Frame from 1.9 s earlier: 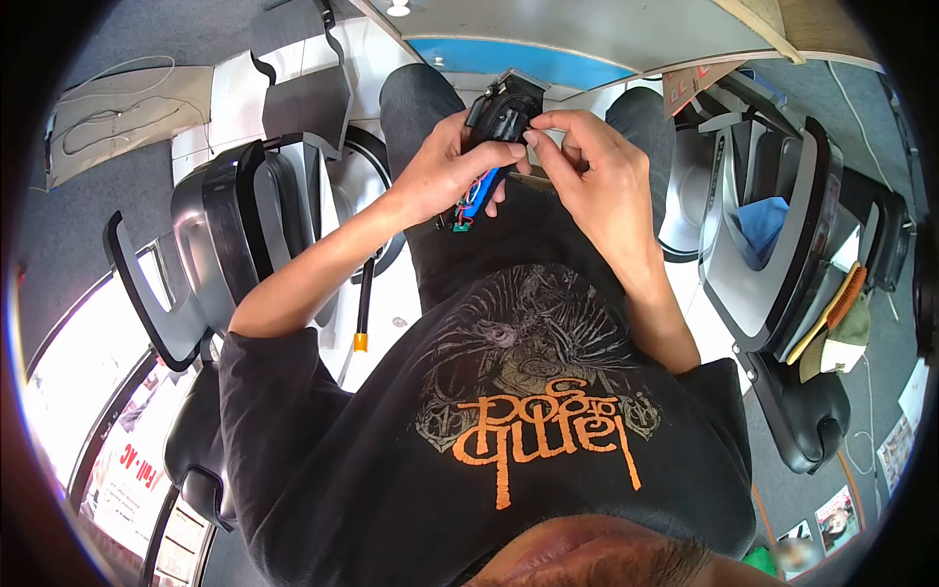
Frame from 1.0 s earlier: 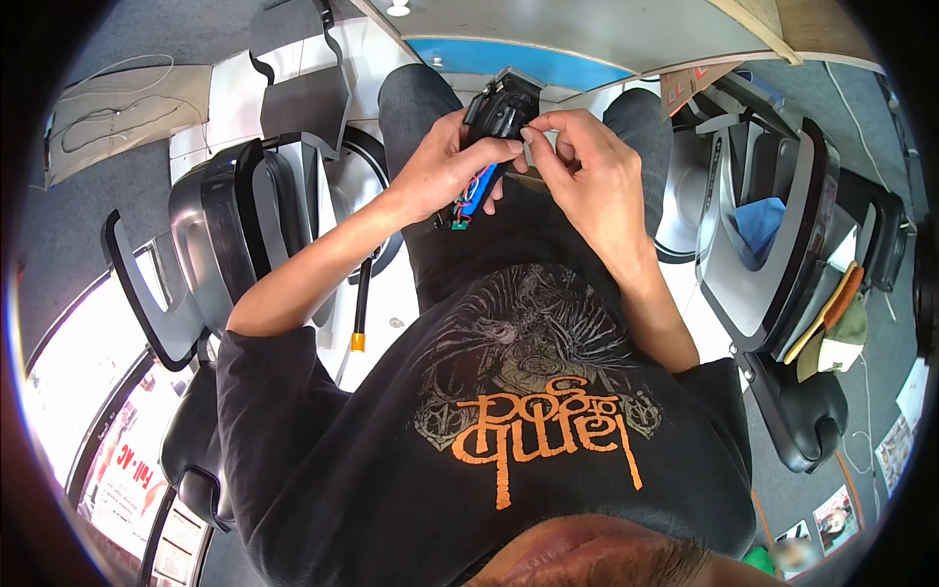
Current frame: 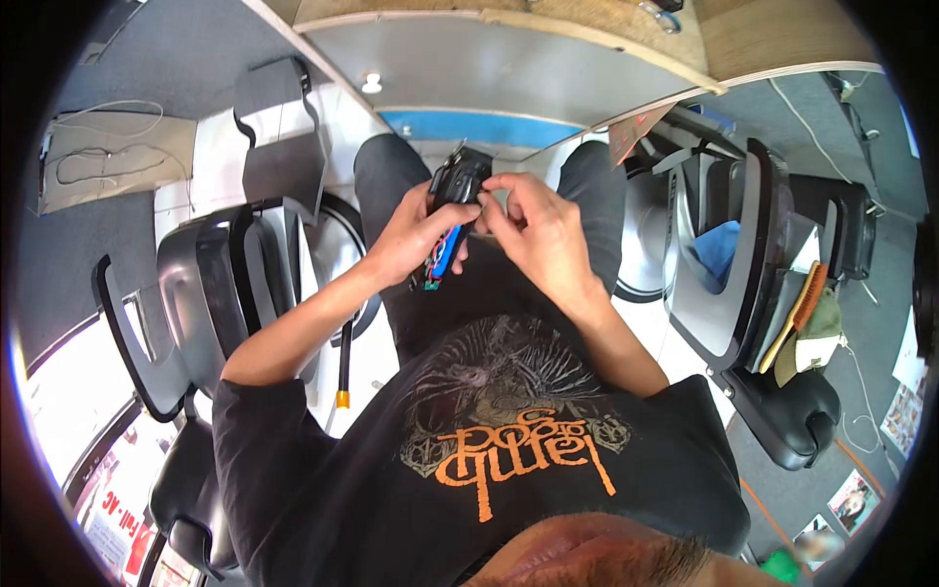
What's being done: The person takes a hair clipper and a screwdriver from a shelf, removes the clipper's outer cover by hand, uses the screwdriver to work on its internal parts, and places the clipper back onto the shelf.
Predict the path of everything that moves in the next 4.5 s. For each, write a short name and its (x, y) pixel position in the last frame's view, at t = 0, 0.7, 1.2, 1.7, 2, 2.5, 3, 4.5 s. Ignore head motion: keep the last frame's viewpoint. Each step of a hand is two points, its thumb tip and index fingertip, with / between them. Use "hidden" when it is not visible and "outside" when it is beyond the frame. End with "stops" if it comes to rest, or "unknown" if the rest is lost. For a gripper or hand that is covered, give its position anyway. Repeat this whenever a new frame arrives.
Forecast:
right hand: (490, 202)/(498, 186) (494, 202)/(500, 186) (492, 196)/(498, 181) (493, 202)/(496, 186) (494, 201)/(496, 184) (491, 200)/(498, 185) (492, 203)/(496, 185) (758, 242)/(698, 227)

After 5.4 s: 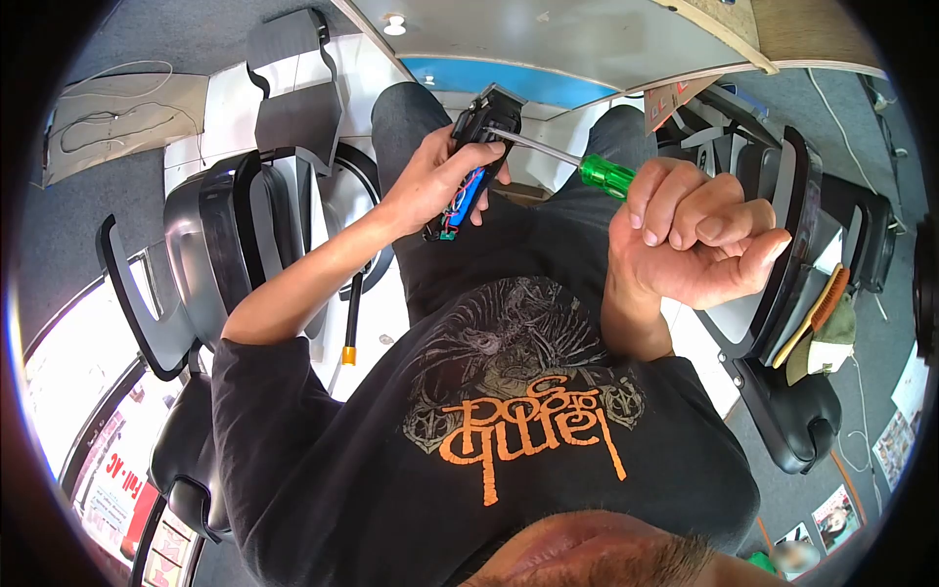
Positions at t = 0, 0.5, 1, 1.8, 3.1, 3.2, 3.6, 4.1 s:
green-handled screwdriver: (596, 170) (589, 170) (590, 158) (587, 176) (566, 186) (560, 191) (564, 143) (573, 118)
left hand: (499, 144)/(500, 158) (500, 144)/(497, 156) (511, 150)/(496, 157) (514, 162)/(497, 162) (516, 158)/(504, 164) (516, 160)/(506, 167) (500, 136)/(492, 149) (489, 119)/(481, 134)
right hand: (792, 255)/(709, 243) (785, 250)/(686, 243) (772, 173)/(667, 208) (771, 188)/(684, 210) (744, 314)/(610, 258) (700, 319)/(590, 260) (658, 121)/(647, 97) (610, 99)/(650, 68)

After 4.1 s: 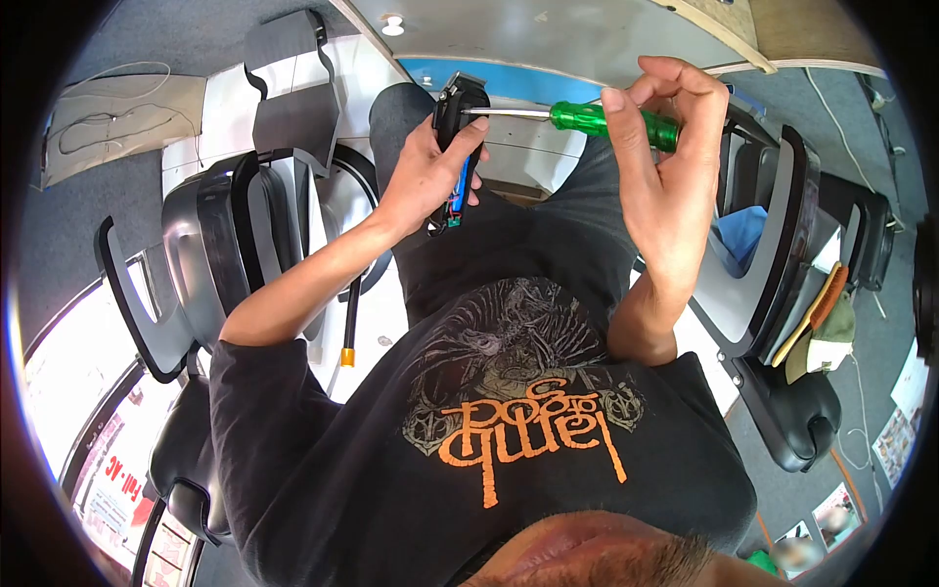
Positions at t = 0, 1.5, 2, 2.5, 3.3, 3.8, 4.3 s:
right hand: (609, 98)/(648, 67) (642, 71)/(646, 60) (634, 106)/(644, 56) (617, 104)/(642, 59) (616, 97)/(636, 61) (625, 94)/(631, 64) (622, 92)/(627, 63)

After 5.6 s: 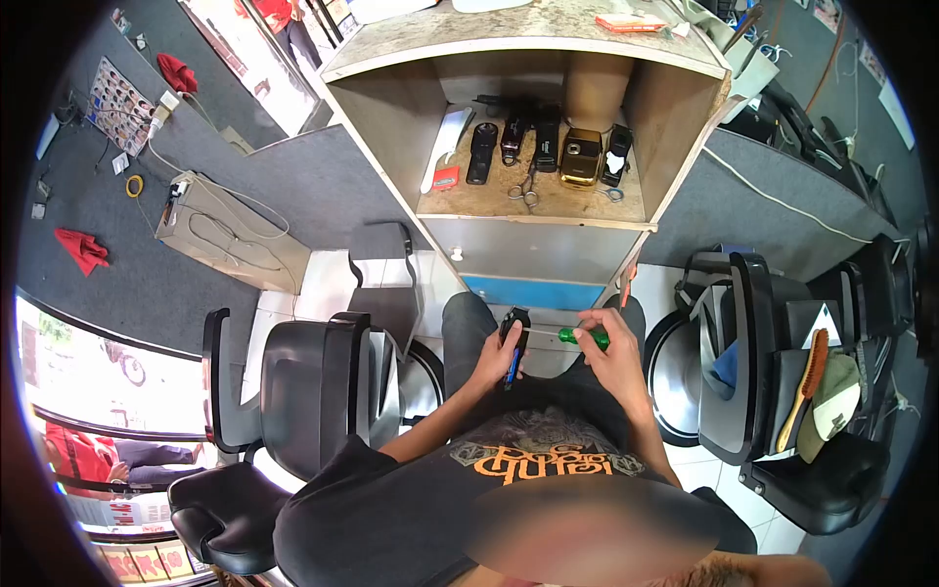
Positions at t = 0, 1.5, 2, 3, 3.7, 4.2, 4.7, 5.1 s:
black hair clipper with exposed blue battery: (512, 346) (533, 303) (521, 303) (508, 314) (507, 323) (508, 316) stops
green-handled screwdriver: (568, 336) (594, 291) (584, 306) (586, 311) (589, 192) (587, 192) (545, 278) (532, 286)
left hand: (519, 321)/(523, 337) (521, 269)/(545, 290) (514, 271)/(528, 291) (495, 280)/(522, 293) (485, 284)/(530, 296) (484, 276)/(532, 288) (492, 277)/(532, 298) (497, 278)/(526, 292)
right hand: (581, 336)/(583, 319) (606, 292)/(631, 294) (599, 322)/(614, 313) (599, 323)/(599, 336) (585, 206)/(595, 198) (571, 207)/(584, 202) (531, 282)/(540, 271) (531, 294)/(534, 278)

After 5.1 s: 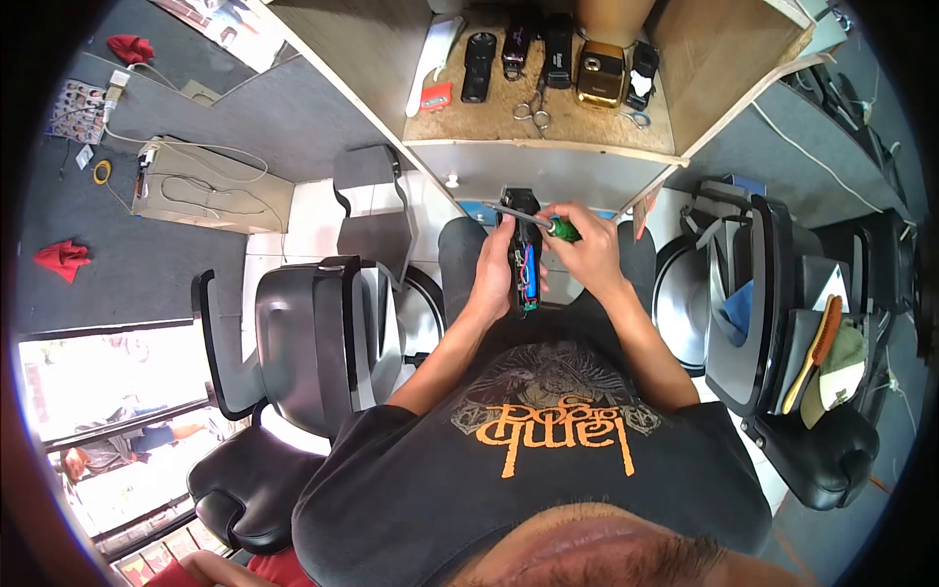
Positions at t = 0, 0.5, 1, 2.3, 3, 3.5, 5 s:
black hair clipper with exposed blue battery: (524, 252) (528, 256) (532, 261) (531, 249) (528, 256) (534, 274) (450, 51)
green-handled screwdriver: (546, 223) (554, 222) (557, 228) (626, 259) (625, 270) (619, 285) (607, 273)
left hand: (504, 214)/(538, 228) (515, 218)/(540, 234) (515, 217)/(551, 240) (544, 227)/(542, 230) (551, 242)/(540, 235) (552, 250)/(550, 250) (461, 19)/(429, 13)
right hand: (544, 231)/(547, 214) (546, 228)/(558, 221) (555, 232)/(564, 221) (632, 272)/(632, 250) (634, 283)/(635, 265) (626, 306)/(641, 285) (614, 286)/(613, 280)

